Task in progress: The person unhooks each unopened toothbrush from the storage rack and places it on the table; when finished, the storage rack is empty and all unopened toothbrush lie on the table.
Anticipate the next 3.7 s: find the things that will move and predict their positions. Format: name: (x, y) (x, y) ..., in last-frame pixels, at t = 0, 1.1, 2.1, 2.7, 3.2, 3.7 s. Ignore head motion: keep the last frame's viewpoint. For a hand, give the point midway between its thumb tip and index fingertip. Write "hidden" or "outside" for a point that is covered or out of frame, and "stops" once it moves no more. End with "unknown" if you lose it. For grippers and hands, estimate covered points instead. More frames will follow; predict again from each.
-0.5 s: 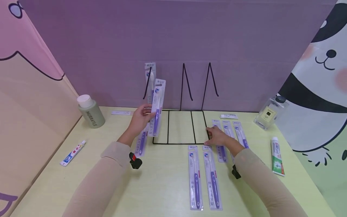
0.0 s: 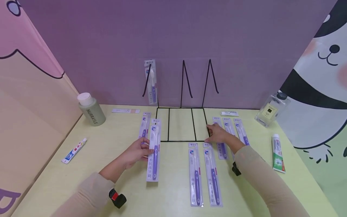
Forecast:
packaged purple toothbrush: (154, 150) (175, 174) stops
packaged purple toothbrush: (151, 83) (151, 83) (151, 83) (151, 85) (159, 90) (157, 131)
left hand: (149, 147) (167, 167) (142, 90) (145, 89) (152, 94) (151, 124)

